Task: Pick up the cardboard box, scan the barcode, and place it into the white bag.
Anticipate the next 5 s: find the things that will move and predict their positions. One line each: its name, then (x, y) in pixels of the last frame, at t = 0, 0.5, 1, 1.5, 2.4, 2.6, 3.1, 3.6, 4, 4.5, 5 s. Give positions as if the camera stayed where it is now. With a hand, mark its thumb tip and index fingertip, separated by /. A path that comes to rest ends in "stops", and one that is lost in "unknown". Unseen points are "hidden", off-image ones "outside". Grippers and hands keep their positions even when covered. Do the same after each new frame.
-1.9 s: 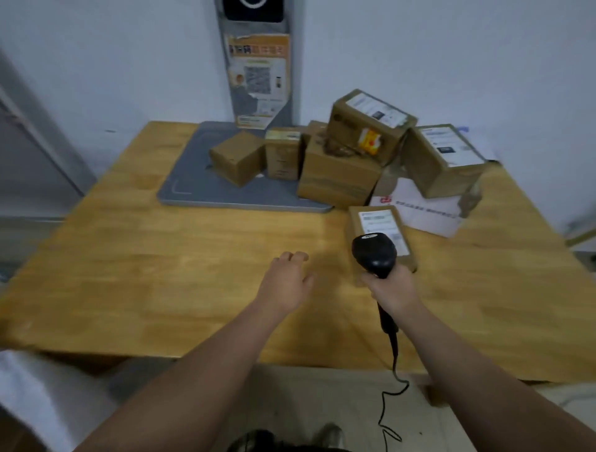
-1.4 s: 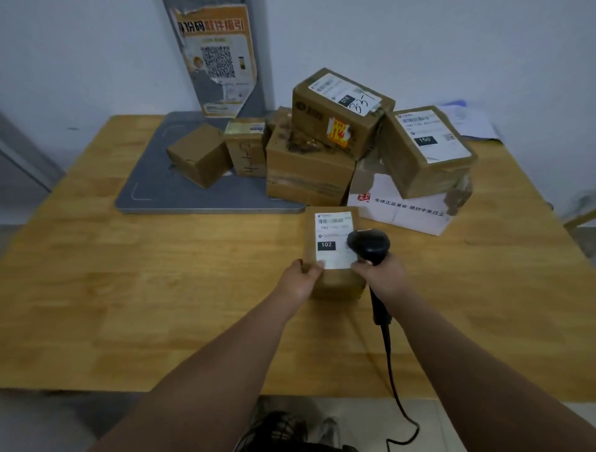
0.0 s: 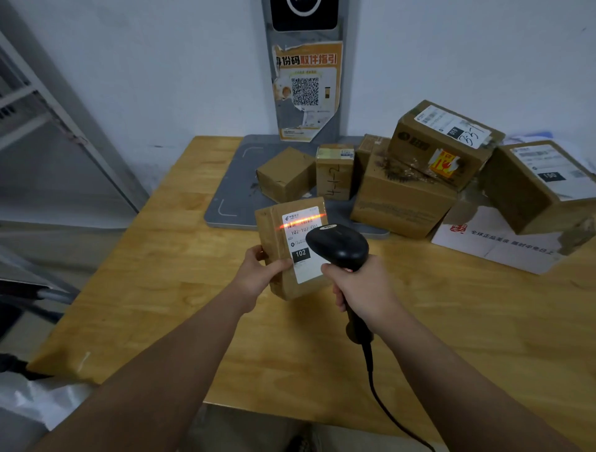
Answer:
black barcode scanner: (341, 252) (336, 250) (326, 258) (251, 382) outside outside outside outside (245, 376) (472, 252) (487, 98)
cardboard box labeled 102: (296, 247) (291, 245) (285, 250) (192, 352) outside outside outside outside outside hidden hidden
large white woven bag: (37, 410) (37, 410) (37, 410) (37, 410) (37, 410) outside outside (109, 438) stops
left hand: (292, 260)/(267, 246) (286, 258)/(262, 243) (278, 265)/(254, 251) (182, 404)/(150, 388) outside outside outside outside (145, 391)/(149, 369) (360, 269)/(352, 254) (416, 125)/(391, 123)
right hand: (323, 268)/(329, 280) (320, 271)/(322, 277) (312, 281)/(315, 288) (230, 417)/(240, 426) outside outside outside outside/(161, 446) (221, 398)/(240, 384) (450, 268)/(467, 285) (467, 124)/(485, 126)

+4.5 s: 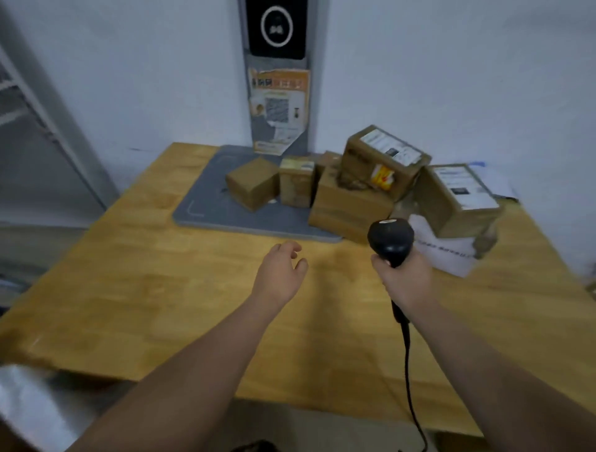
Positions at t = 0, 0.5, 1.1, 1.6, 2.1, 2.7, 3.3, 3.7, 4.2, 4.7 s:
black barcode scanner: (391, 244) (411, 126) (403, 134) (407, 140) (402, 134) (404, 163) (390, 242) (377, 249) (379, 250) (325, 269)
cardboard box marked 3-3-1: (385, 162) (380, 160) (382, 169) (378, 167) (364, 153) (352, 180) (315, 248) (311, 252) (309, 253) (269, 271)
left hand: (303, 257)/(299, 246) (358, 143)/(341, 140) (368, 132)/(348, 142) (373, 146)/(349, 157) (357, 137)/(343, 136) (353, 182)/(337, 178) (324, 253)/(297, 247) (318, 256)/(289, 252) (316, 259)/(287, 253) (271, 281)/(243, 275)
right hand: (374, 258)/(387, 271) (397, 145)/(410, 148) (390, 152)/(397, 151) (392, 152)/(397, 147) (385, 147)/(387, 143) (386, 171)/(393, 167) (370, 256)/(383, 264) (363, 263)/(374, 278) (365, 263)/(374, 278) (309, 287)/(323, 308)

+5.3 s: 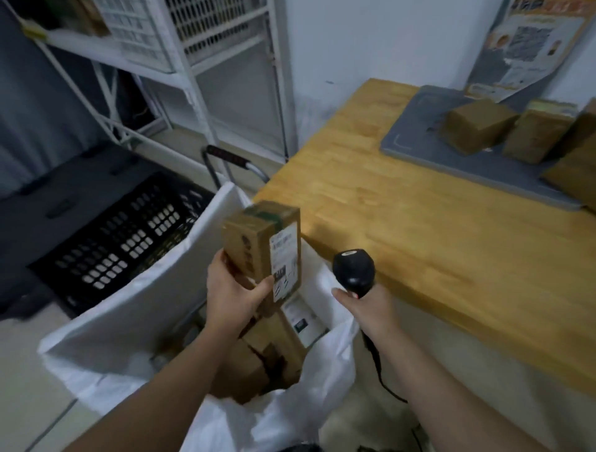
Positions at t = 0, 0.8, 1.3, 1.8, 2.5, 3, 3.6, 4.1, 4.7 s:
black barcode scanner: (355, 273) (337, 276) (367, 279) (371, 305) outside outside outside outside outside
cardboard box labeled 102: (293, 330) (293, 330) (289, 311) (274, 349) stops
cardboard box marked 3-3-1: (264, 254) (200, 341) hidden hidden hidden hidden hidden hidden hidden
large stained cardboard box: (575, 172) (575, 172) (575, 172) (575, 172) (575, 172) outside (573, 185) (525, 209) (524, 213)
large white woven bag: (205, 331) (192, 330) (206, 317) (210, 322) (278, 254) stops
left hand: (276, 275)/(237, 248) (231, 328)/(218, 317) (283, 294)/(278, 290) (325, 284)/(317, 273) (579, 226)/(556, 216) outside outside/(592, 130) (570, 168)/(539, 163) (575, 148)/(536, 160)
right hand: (331, 290)/(346, 293) (325, 309)/(327, 310) (350, 314)/(356, 317) (363, 337)/(368, 333) outside outside outside outside outside

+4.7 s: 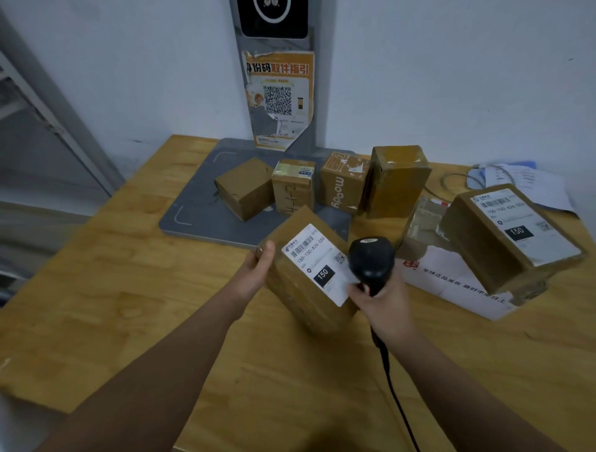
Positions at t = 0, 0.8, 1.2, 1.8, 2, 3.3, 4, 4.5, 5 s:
black barcode scanner: (372, 264) (380, 289) (393, 300) (397, 303) (396, 309) outside outside outside outside
large stained cardboard box: (310, 269) (322, 267) (322, 259) (325, 258) (327, 263) outside outside outside hidden
left hand: (272, 238)/(266, 241) (291, 243)/(293, 231) (292, 238)/(293, 229) (299, 237)/(303, 230) (298, 246)/(304, 236) outside outside outside outside
right hand: (346, 285)/(363, 267) (358, 304)/(368, 319) (375, 317)/(385, 334) (379, 321)/(385, 328) (375, 328)/(381, 322) outside outside outside outside

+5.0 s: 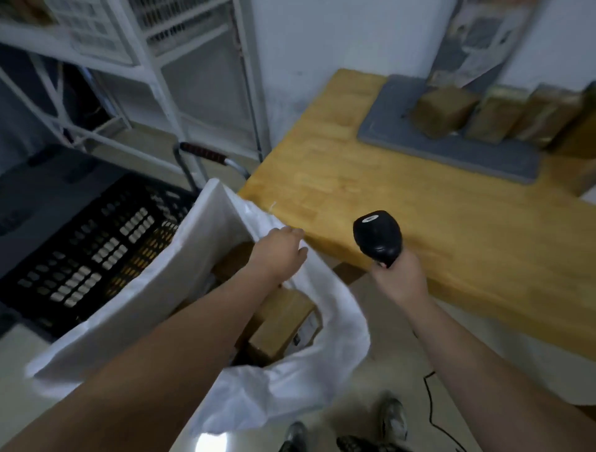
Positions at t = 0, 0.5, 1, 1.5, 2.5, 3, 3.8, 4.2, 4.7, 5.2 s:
black barcode scanner: (378, 238) outside (571, 103) (524, 89) outside outside (584, 135) (582, 131) (591, 132) (595, 137)
small plain cardboard box: (442, 111) (442, 111) (442, 111) (448, 110) (529, 127) (534, 181) (504, 137) (498, 139) (502, 139) (495, 142)
left hand: (305, 245)/(300, 234) (484, 170)/(474, 159) (477, 133)/(463, 122) (461, 115)/(448, 89) (534, 139)/(498, 123) (538, 138)/(523, 118) (526, 147)/(471, 149) (507, 154)/(464, 149) (517, 153)/(466, 152) (501, 158)/(458, 152)
right hand: (379, 267)/(387, 264) (578, 188)/outside (553, 118)/(552, 122) (509, 94)/(513, 102) (563, 135)/(572, 128) (595, 170)/(581, 167) (564, 144)/(564, 159) (565, 140)/(563, 153) (572, 141)/(573, 155) (575, 147)/(579, 165)

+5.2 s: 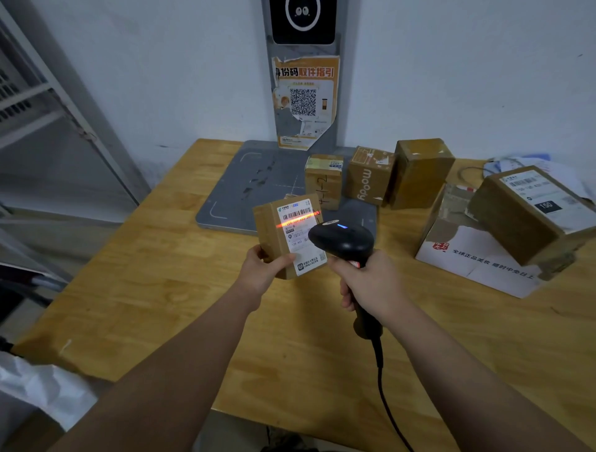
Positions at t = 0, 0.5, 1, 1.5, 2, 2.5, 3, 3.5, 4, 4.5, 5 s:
black barcode scanner: (345, 245) (345, 243) (231, 325) (118, 447) (124, 451) (176, 399) (438, 309) outside (594, 204) (517, 227) (404, 255)
small plain cardboard box: (291, 236) (291, 242) (166, 345) outside outside outside hidden hidden hidden hidden hidden
cardboard box labeled 150: (532, 213) (532, 213) (532, 213) (532, 213) (532, 213) (532, 213) (532, 213) (508, 216) (474, 219) (388, 233) (316, 248)
large white woven bag: (42, 401) (42, 401) (42, 401) outside outside (62, 416) stops
left hand: (296, 255)/(269, 244) (292, 261)/(268, 251) (182, 361)/(147, 336) outside outside (67, 424)/(71, 385) (325, 303)/(318, 272) (465, 224)/(442, 214) (543, 214)/(514, 225) (442, 256)/(412, 244) (344, 269)/(323, 256)
right hand: (329, 258)/(336, 279) (328, 256)/(331, 269) (207, 360)/(215, 367) outside/(121, 443) outside (170, 428)/(166, 438) (407, 326)/(427, 348) (565, 213)/(594, 224) (565, 228)/(569, 223) (494, 242)/(499, 245) (393, 271)/(409, 294)

